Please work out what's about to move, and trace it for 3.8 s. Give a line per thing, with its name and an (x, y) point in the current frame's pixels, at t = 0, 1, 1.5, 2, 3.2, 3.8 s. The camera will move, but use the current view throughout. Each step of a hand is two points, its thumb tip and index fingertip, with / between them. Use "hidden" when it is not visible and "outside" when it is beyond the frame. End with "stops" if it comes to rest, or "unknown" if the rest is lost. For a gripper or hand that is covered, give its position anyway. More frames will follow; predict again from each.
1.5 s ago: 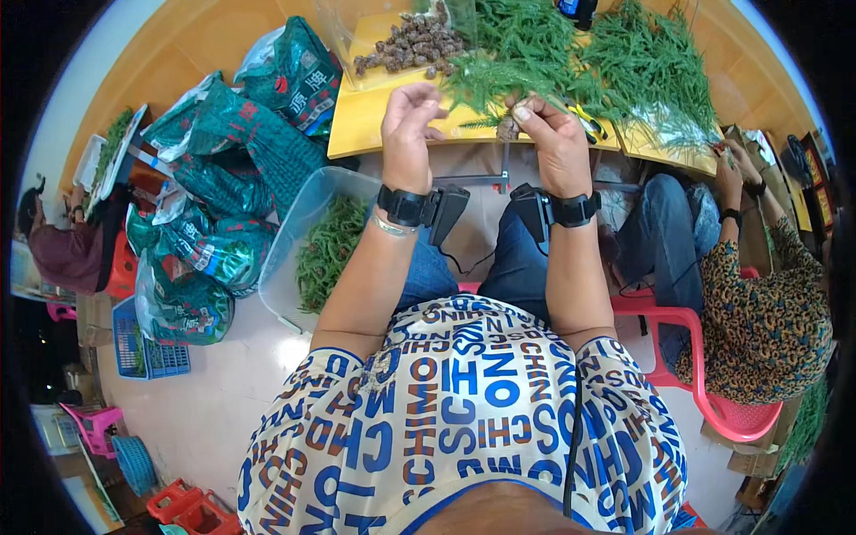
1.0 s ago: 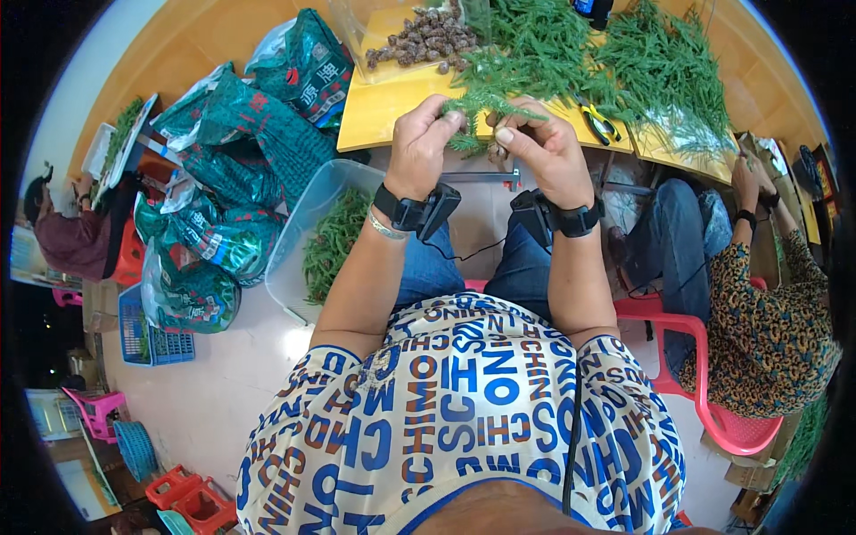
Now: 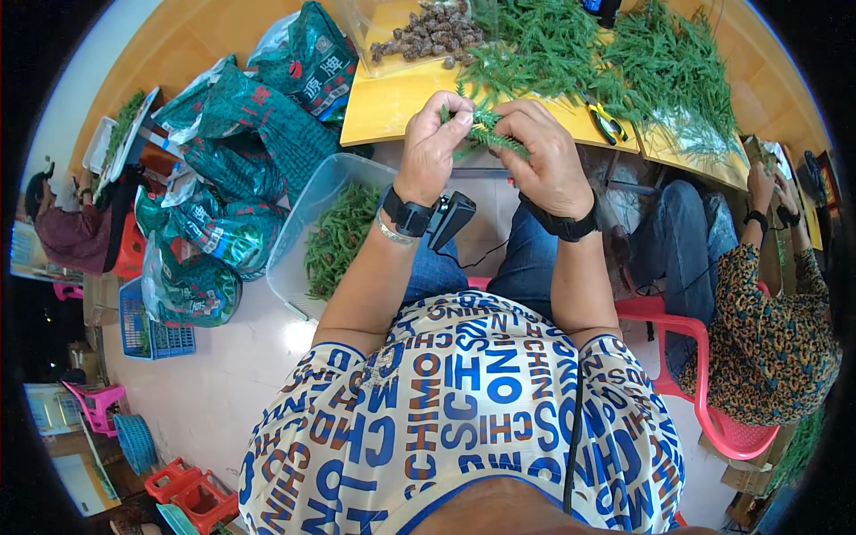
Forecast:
green pine sprig wreath with pinecone: (481, 131) (479, 134) (490, 143) (487, 135) (495, 109) (485, 105)
left hand: (466, 114)/(470, 114) (454, 111)/(450, 83) (475, 134)/(479, 122) (471, 127)/(465, 122) (475, 133)/(473, 119) (429, 105)/(450, 111)
right hand: (502, 148)/(507, 133) (511, 153)/(512, 138) (514, 158)/(512, 141) (513, 152)/(515, 137) (544, 111)/(537, 113) (536, 122)/(533, 124)

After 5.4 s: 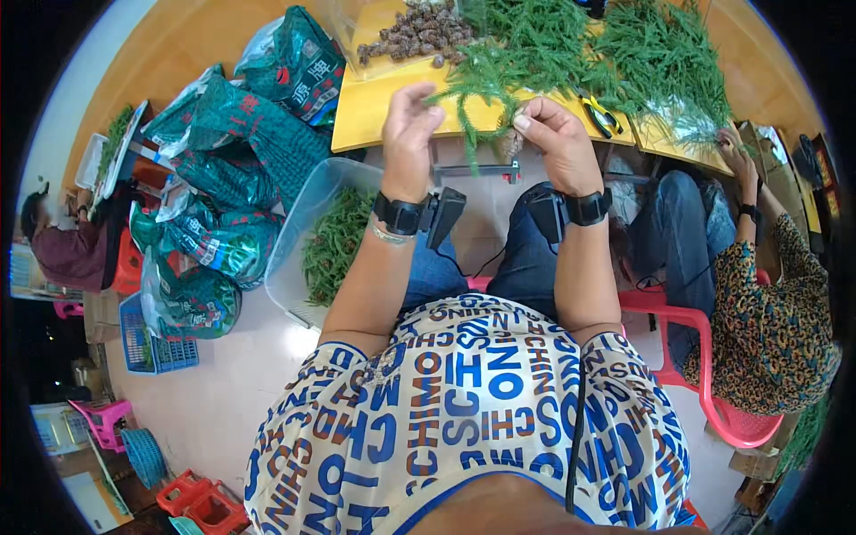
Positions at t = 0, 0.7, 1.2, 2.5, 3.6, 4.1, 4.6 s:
green pine sprig wreath with pinecone: (487, 110) (476, 137) stops
left hand: (437, 107)/(432, 84) (453, 122)/(458, 114) (450, 111)/(459, 99) (472, 129)/(467, 116) (488, 138)/(483, 116) (495, 138)/(495, 122) (488, 134)/(491, 124)
right hand: (520, 120)/(519, 118) (505, 140)/(506, 138) (516, 125)/(519, 123) (493, 129)/(497, 133) (495, 122)/(501, 117) stops

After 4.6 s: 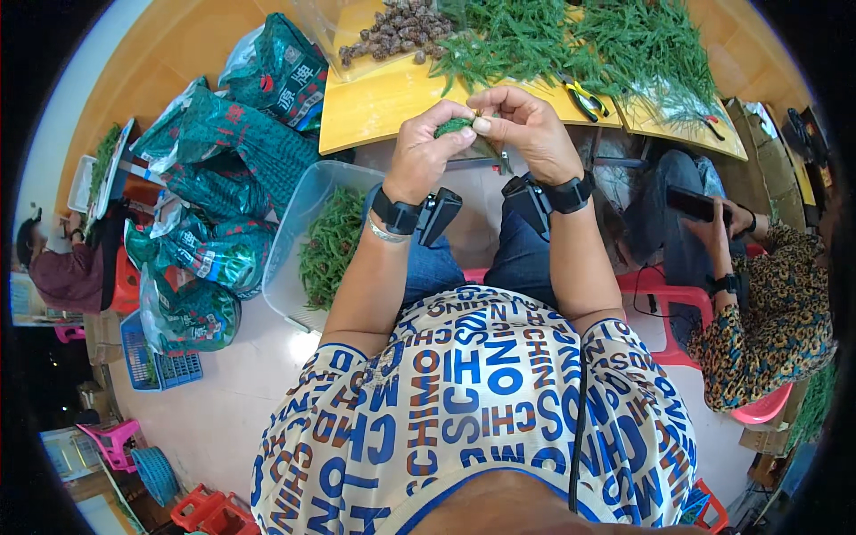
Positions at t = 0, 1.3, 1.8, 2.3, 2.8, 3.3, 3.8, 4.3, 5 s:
green pine sprig wreath with pinecone: (457, 128) (461, 146) (464, 148) (453, 138) (462, 149) (469, 169) (451, 141) (455, 146) (441, 136)
yellow and black needle-nose pliers: (580, 96) (580, 96) (580, 96) (580, 96) (580, 96) (580, 96) (580, 96) (575, 91) (602, 136)
left hand: (467, 130)/(470, 119) (451, 134)/(457, 128) (448, 130)/(458, 125) (452, 132)/(456, 128) (452, 139)/(460, 132) (458, 151)/(471, 145) (450, 136)/(451, 130) (449, 139)/(453, 134) (435, 126)/(439, 119)
right hand: (480, 117)/(480, 106) (494, 109)/(484, 104) (474, 120)/(465, 118) (473, 123)/(472, 120) (472, 127)/(477, 126) (479, 150)/(478, 140) (525, 81)/(523, 80) (575, 102)/(590, 97) (599, 131)/(594, 140)

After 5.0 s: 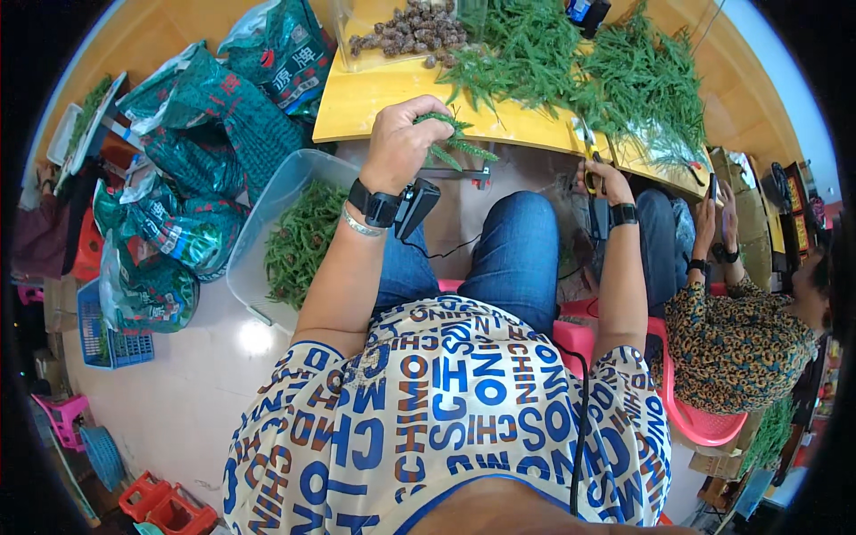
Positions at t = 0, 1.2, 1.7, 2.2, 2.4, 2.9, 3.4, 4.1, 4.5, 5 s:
green pine sprig wreath with pinecone: (449, 138) (464, 164) (444, 109) (448, 143) (448, 155) (471, 157) (463, 127) (471, 164) (475, 172) (484, 174)
yellow and black needle-nose pliers: (591, 163) (542, 167) (528, 146) (530, 157) (532, 158) (539, 152) (523, 153) (546, 155) (548, 161) (541, 164)
left hand: (447, 126)/(451, 121) (455, 152)/(467, 143) (478, 134)/(471, 120) (433, 113)/(440, 97) (452, 131)/(463, 108) (472, 143)/(482, 130) (474, 119)/(460, 110) (469, 133)/(485, 136) (472, 146)/(488, 146) (476, 142)/(488, 141)
right hand: (587, 159)/(580, 166) (550, 194)/(550, 177) (529, 172)/(544, 161) (537, 176)/(549, 167) (542, 176)/(551, 163) (545, 170)/(555, 158) (519, 179)/(528, 167) (551, 182)/(551, 159) (550, 187)/(550, 163) (542, 190)/(546, 173)

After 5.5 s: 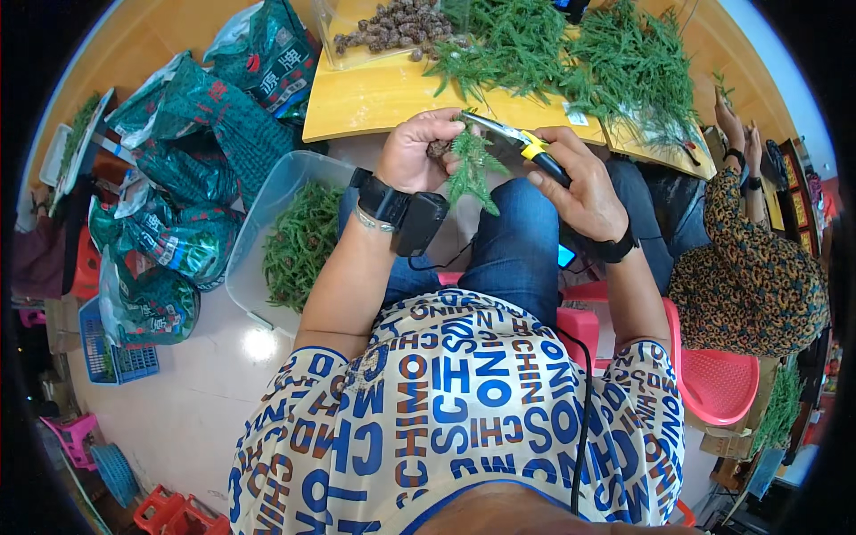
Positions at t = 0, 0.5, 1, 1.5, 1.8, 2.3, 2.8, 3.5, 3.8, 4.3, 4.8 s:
green pine sprig wreath with pinecone: (467, 158) (470, 126) (471, 143) (473, 144) (475, 145) (479, 137) (471, 167) (462, 121) (464, 139) (445, 171) (472, 131)
yellow and black needle-nose pliers: (532, 147) (529, 143) (530, 144) (530, 147) (532, 148) (545, 142) (542, 150) (539, 150) (537, 149) (545, 161) (544, 156)
left hand: (455, 118)/(464, 116) (462, 110)/(461, 114) (464, 113)/(465, 107) (463, 113)/(458, 105) (466, 116)/(460, 109) (465, 115)/(469, 105) (461, 129)/(504, 123) (470, 125)/(463, 110) (465, 118)/(466, 109) (453, 131)/(472, 133) (470, 125)/(469, 117)
right hand: (537, 173)/(540, 157) (530, 174)/(535, 159) (532, 173)/(537, 157) (533, 178)/(536, 160) (536, 177)/(540, 157) (548, 165)/(556, 149) (542, 167)/(548, 149) (539, 174)/(546, 162) (539, 177)/(544, 165) (546, 183)/(549, 162) (543, 182)/(551, 173)

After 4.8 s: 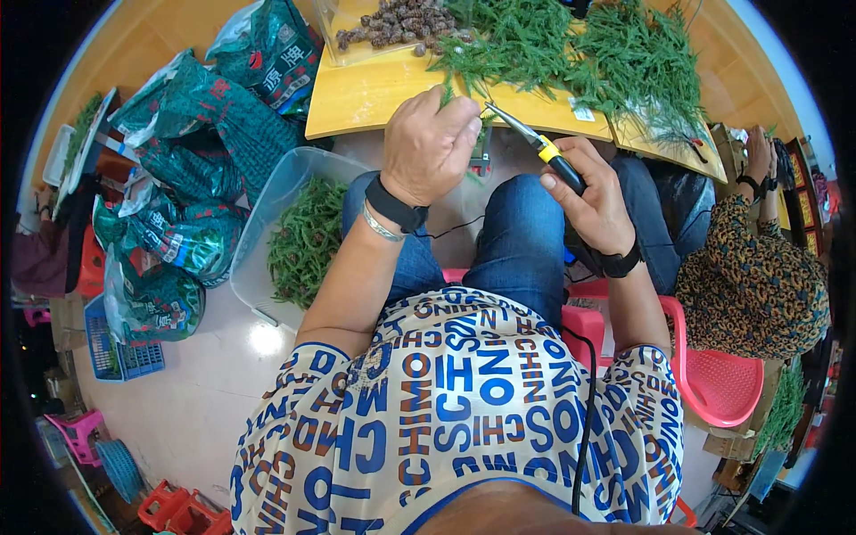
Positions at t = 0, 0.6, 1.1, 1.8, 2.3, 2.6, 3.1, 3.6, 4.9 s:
green pine sprig wreath with pinecone: (475, 127) (485, 133) (488, 128) (480, 135) (477, 143) (478, 141) (480, 145) (492, 152) (485, 148)
yellow and black needle-nose pliers: (548, 152) (549, 154) (547, 158) (544, 164) (540, 169) (541, 169) (540, 184) (543, 193) (546, 165)
left hand: (472, 121)/(472, 113) (485, 129)/(478, 128) (489, 132)/(486, 120) (480, 130)/(485, 114) (478, 136)/(487, 124) (478, 134)/(490, 123) (477, 134)/(491, 120) (490, 150)/(508, 134) (485, 140)/(491, 127)
right hand: (547, 179)/(556, 170) (544, 177)/(554, 160) (538, 183)/(545, 178) (538, 188)/(545, 181) (536, 197)/(539, 192) (536, 196)/(539, 190) (543, 204)/(531, 200) (563, 212)/(533, 213) (550, 189)/(549, 162)

